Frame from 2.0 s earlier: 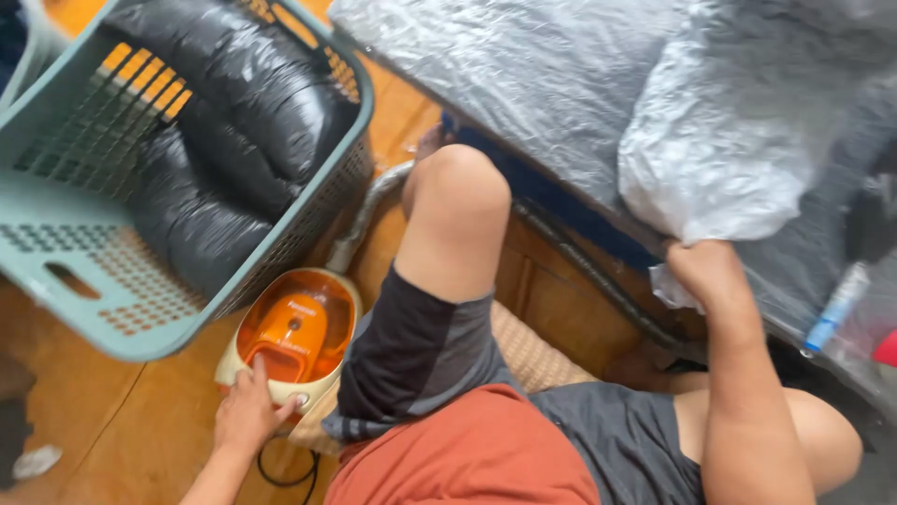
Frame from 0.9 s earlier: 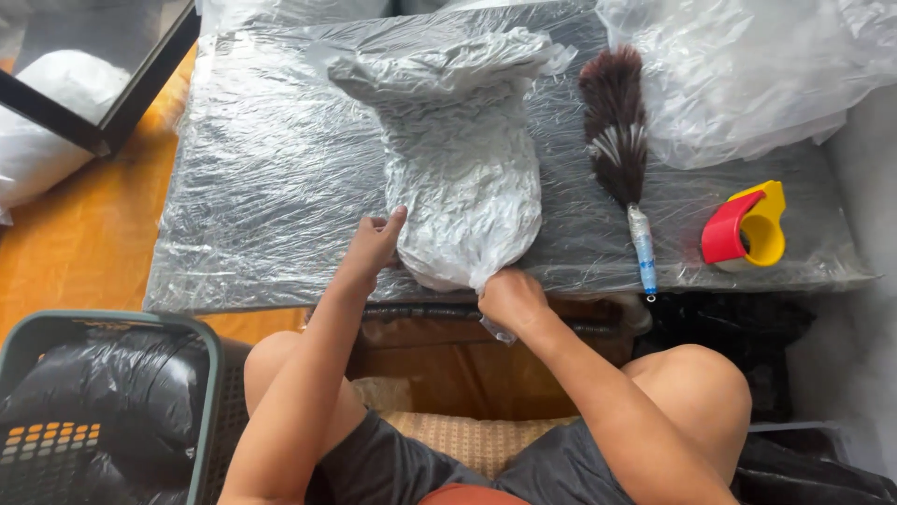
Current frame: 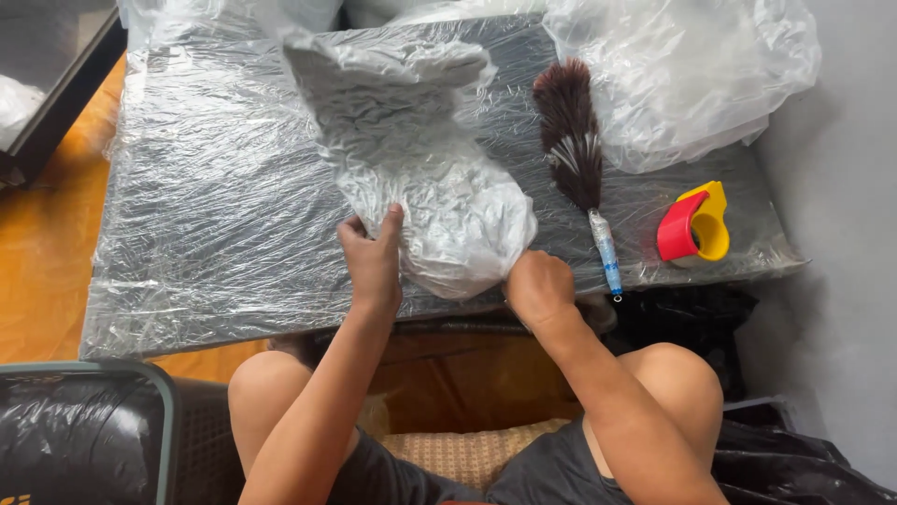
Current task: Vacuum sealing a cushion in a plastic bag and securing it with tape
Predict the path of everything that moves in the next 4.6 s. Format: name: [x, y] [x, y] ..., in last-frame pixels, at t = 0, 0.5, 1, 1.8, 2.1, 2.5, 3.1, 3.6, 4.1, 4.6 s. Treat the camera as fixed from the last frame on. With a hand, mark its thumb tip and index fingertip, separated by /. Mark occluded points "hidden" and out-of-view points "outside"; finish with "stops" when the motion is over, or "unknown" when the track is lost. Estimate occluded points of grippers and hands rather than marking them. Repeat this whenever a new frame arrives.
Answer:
cushion in white plastic bag: [421, 168] [428, 173] [432, 182] [474, 157] [480, 164] [469, 156] [491, 162] [490, 165] [499, 173] [507, 185]
left hand: [401, 204]/[369, 213] [387, 201]/[358, 179] [373, 179]/[362, 175] [546, 257]/[545, 197] [542, 261]/[547, 202] [535, 246]/[528, 208] [465, 320]/[455, 299] [483, 325]/[482, 304] [490, 316]/[496, 315] [510, 318]/[495, 317]
right hand: [518, 277]/[523, 286] [433, 290]/[425, 300] [447, 293]/[467, 272] [457, 321]/[462, 330] [462, 332]/[468, 329] [464, 306]/[471, 311] [476, 289]/[484, 319] [496, 297]/[488, 320] [497, 313]/[505, 311] [473, 357]/[488, 318]

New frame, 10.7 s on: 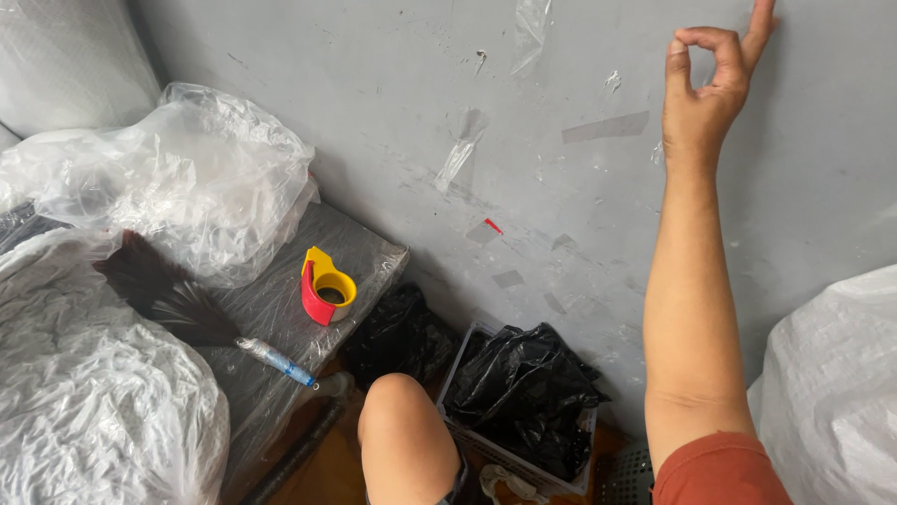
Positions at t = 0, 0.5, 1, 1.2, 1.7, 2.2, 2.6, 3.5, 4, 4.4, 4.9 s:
cushion in white plastic bag: hidden hidden [66, 413] [48, 417] [73, 447] [81, 448] [87, 448] [88, 451] [97, 446] [88, 455] [88, 457]
strip of clear tape: [659, 147] [628, 75] [493, 228] [367, 338] [309, 460] [290, 474] [302, 497] outside outside [294, 501] [293, 495]
right hand: [681, 46]/[678, 43] [645, 70]/[642, 80] [555, 192]/[554, 185] [411, 289]/[403, 280] [314, 406]/[305, 391] [292, 428]/[293, 405] [294, 423]/[298, 403] [291, 432]/[297, 410] [286, 437]/[292, 415] [303, 432]/[308, 413] [321, 437]/[325, 422]

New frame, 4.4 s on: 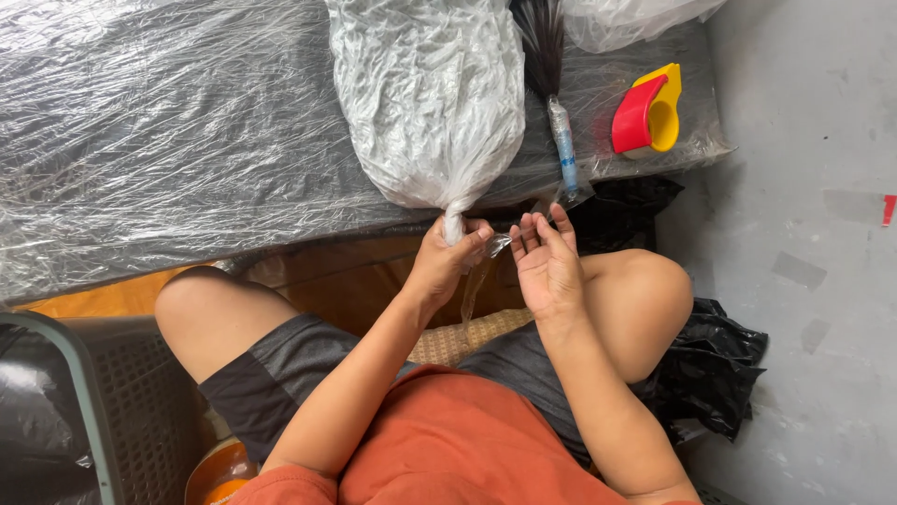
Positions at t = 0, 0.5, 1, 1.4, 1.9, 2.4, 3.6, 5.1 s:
cushion in white plastic bag: [426, 91] [427, 93] [426, 92] [427, 91] [426, 91] [425, 97] [420, 84] [425, 44]
strip of clear tape: [488, 258] [491, 254] [494, 255] [494, 254] [494, 258] [489, 271] [480, 267] [466, 278]
left hand: [492, 228]/[483, 226] [492, 225]/[480, 220] [491, 225]/[473, 222] [493, 223]/[473, 222] [492, 222]/[473, 220] [489, 220]/[475, 218] [470, 221]/[455, 207] [466, 226]/[444, 226]
right hand: [540, 220]/[552, 209] [548, 236]/[558, 228] [552, 246]/[563, 239] [560, 251]/[572, 245] [564, 268]/[576, 261] [573, 297]/[584, 293] [664, 327]/[686, 313] unknown

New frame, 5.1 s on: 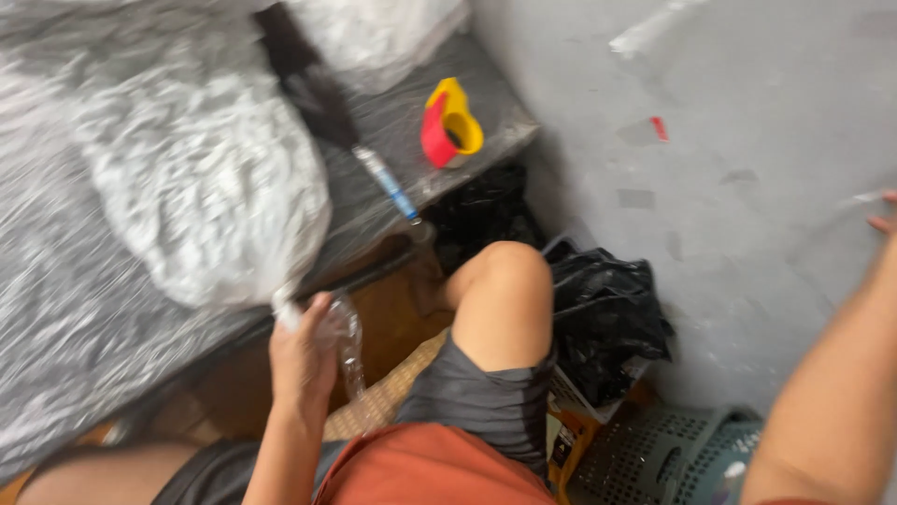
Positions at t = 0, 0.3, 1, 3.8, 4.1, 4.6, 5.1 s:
cushion in white plastic bag: [196, 154] [213, 189] [201, 164] [208, 178] [208, 179] [221, 176] [212, 184]
strip of clear tape: [348, 344] [354, 332] [356, 326] hidden hidden hidden hidden
strip of clear tape: hidden hidden hidden [598, 121] [353, 314] [341, 363] [338, 367]
left hand: [325, 297]/[304, 305] [332, 292]/[318, 296] [332, 286]/[317, 289] [280, 298]/[320, 300] [278, 302]/[317, 310] [290, 301]/[327, 315] [294, 297]/[328, 317]

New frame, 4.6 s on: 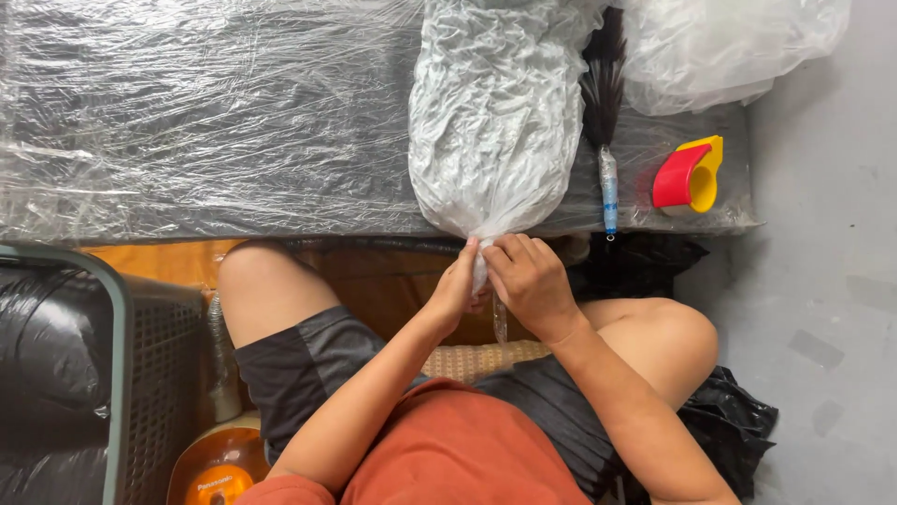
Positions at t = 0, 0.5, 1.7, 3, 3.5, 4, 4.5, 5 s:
cushion in white plastic bag: [498, 109] [494, 112] [492, 115] [485, 115] [493, 112] [496, 106] [488, 125] [489, 130]
strip of clear tape: [499, 311] [489, 312] [510, 273] [421, 258] [403, 256] [412, 274] [533, 268] [495, 266]
left hand: [475, 237]/[489, 266] [489, 235]/[494, 268] [482, 240]/[487, 286] [473, 247]/[508, 264] [485, 248]/[507, 268] [491, 255]/[508, 272] [495, 267]/[500, 282] [489, 265]/[499, 282]
right hand: [485, 259]/[488, 253] [471, 280]/[486, 257] [531, 280]/[527, 281] [451, 280]/[429, 270] [447, 273]/[448, 253] [429, 263]/[427, 247] [543, 264]/[534, 248] [512, 276]/[500, 276]

